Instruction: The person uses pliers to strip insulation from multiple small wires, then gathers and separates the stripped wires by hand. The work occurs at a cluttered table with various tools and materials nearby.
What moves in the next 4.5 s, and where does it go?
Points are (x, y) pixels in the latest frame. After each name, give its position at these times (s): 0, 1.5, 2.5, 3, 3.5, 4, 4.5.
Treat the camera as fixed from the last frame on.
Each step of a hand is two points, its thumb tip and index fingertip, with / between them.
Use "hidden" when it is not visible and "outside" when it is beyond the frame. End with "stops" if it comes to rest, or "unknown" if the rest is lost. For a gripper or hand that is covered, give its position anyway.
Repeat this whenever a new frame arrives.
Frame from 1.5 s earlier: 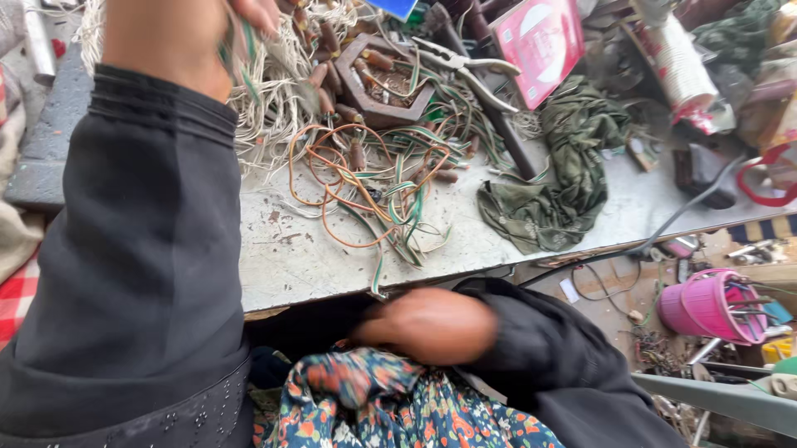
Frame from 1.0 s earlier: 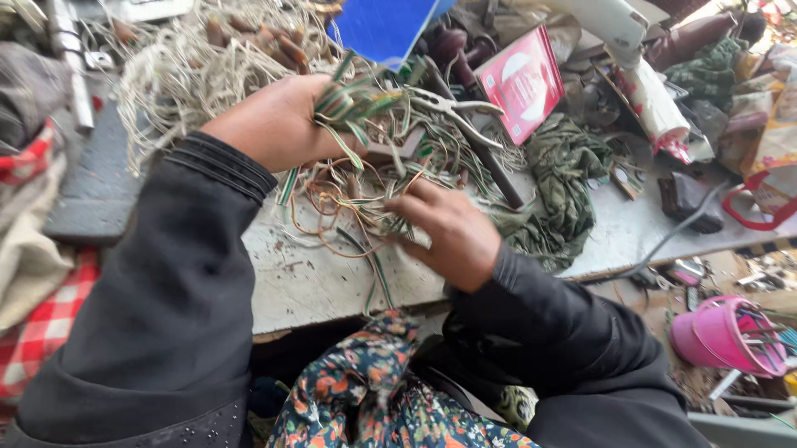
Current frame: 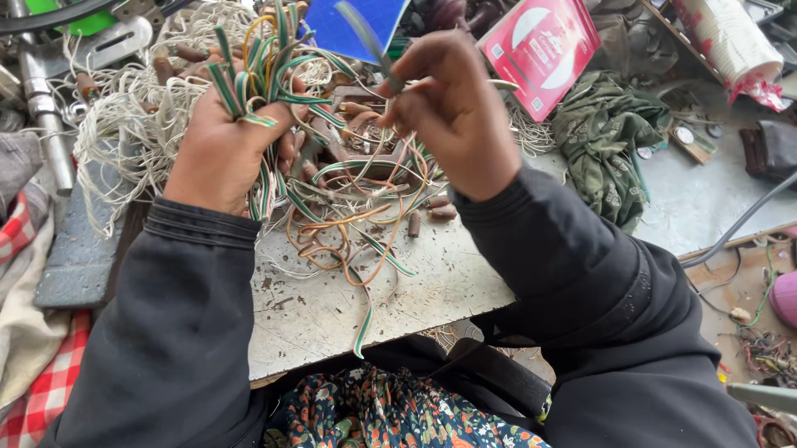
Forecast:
bundle of green striped wires: (259, 106) (272, 100) (258, 88) (274, 97) (288, 134) (275, 124) (194, 87)
orange wire: (349, 234) (370, 231) (325, 202) (319, 202) (315, 232) (321, 230) (269, 222)
left hand: (293, 109)/(300, 96) (337, 108)/(316, 98) (304, 104)/(302, 87) (320, 107)/(311, 83) (347, 142)/(338, 120) (332, 127)/(326, 107) (255, 63)/(256, 69)
right hand: (412, 102)/(405, 68) (418, 152)/(405, 141) (432, 82)/(419, 61) (395, 122)/(381, 108) (368, 184)/(355, 164) (417, 101)/(415, 88) (367, 167)/(357, 155)

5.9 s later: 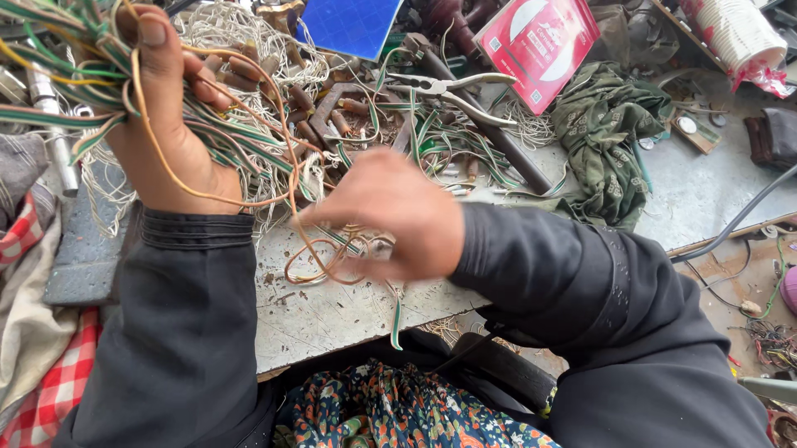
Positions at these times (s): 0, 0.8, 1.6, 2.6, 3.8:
bundle of green striped wires: (124, 87) (94, 100) (324, 175) (382, 217) (326, 182)
orange wire: (280, 193) (293, 38) (400, 61) (418, 64) (454, 65)
left hand: (155, 33)/(161, 35) (39, 42)/(84, 72) (338, 144)/(319, 121) (401, 200)/(407, 163) (384, 179)/(375, 127)
right hand: (344, 268)/(311, 219) (539, 5)/outside (453, 74)/(420, 67) (480, 88)/(453, 44) (391, 216)/(401, 196)

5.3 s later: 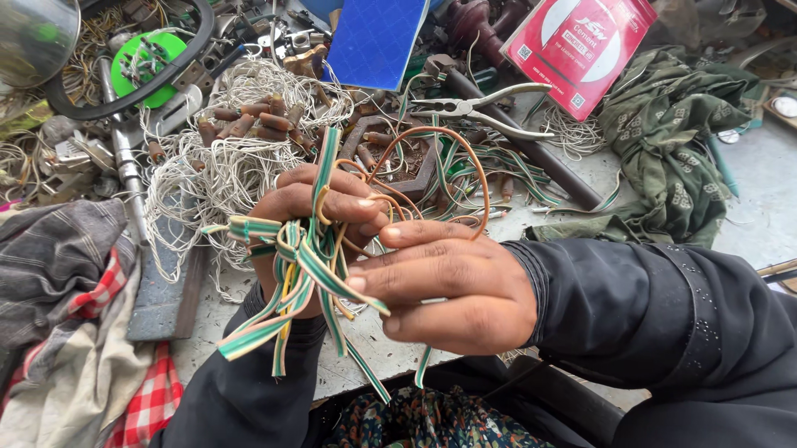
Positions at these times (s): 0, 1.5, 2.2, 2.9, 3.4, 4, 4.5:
bundle of green striped wires: (305, 255) (91, 194) (101, 180) (126, 171) (110, 184) (307, 174) (241, 146)
metal pliers: (471, 108) (471, 108) (471, 108) (471, 108) (471, 108) (471, 108) (487, 102)
orange wire: (436, 143) (244, 170) (244, 205) (226, 220) (230, 271) (360, 240) (324, 224)
left hand: (364, 233)/(362, 210) (39, 162)/(51, 134) (68, 144)/(110, 118) (86, 131)/(137, 139) (130, 133)/(152, 121) (306, 150)/(321, 132) (294, 137)/(274, 116)
right hand: (396, 317)/(395, 318) (385, 373)/(356, 356) (369, 274)/(371, 192) (391, 197)/(388, 183) (369, 251)/(366, 238) (415, 167)/(411, 157) (521, 84)/(507, 85)

